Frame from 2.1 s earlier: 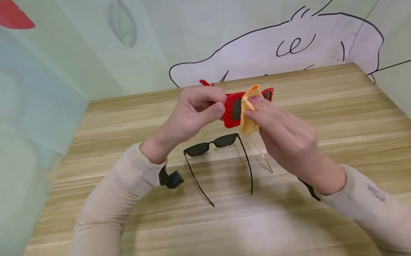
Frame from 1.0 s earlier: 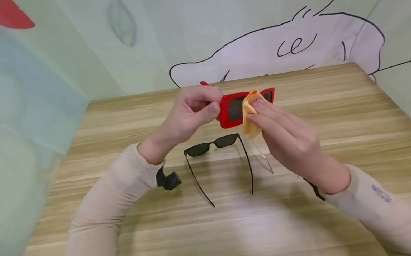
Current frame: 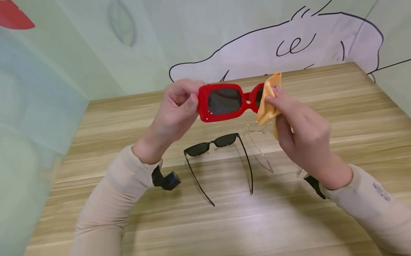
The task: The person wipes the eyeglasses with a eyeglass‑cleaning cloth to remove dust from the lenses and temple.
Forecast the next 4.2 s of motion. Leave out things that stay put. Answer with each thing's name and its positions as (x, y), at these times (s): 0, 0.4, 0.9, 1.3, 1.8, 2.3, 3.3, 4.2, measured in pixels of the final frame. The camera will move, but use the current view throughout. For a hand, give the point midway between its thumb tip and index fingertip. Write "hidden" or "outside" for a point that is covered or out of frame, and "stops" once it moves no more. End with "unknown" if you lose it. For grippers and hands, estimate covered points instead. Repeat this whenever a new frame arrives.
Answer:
red sunglasses: (247, 100) (240, 94) (237, 96) (242, 101) (243, 105) (249, 107) (260, 96) (249, 124)
orange cleaning cloth: (269, 102) (257, 115) (256, 116) (258, 114) (254, 117) (255, 117) (276, 109) (272, 130)
left hand: (197, 99) (190, 93) (189, 92) (194, 97) (199, 104) (205, 103) (212, 103) (217, 115)
right hand: (262, 104) (253, 114) (251, 114) (254, 108) (253, 110) (252, 114) (276, 95) (253, 126)

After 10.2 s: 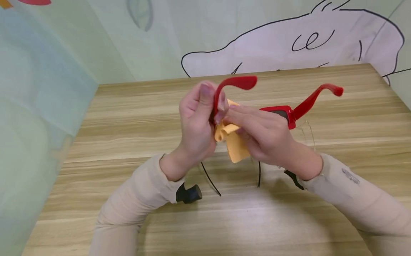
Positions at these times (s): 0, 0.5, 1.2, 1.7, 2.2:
red sunglasses: (256, 113) (247, 116) (238, 116) (230, 112) hidden
orange cleaning cloth: (232, 132) (242, 138) (247, 132) (252, 128) hidden
left hand: (208, 97) (200, 92) (187, 91) (178, 89) unknown
right hand: (221, 125) (232, 130) (242, 129) (243, 128) unknown

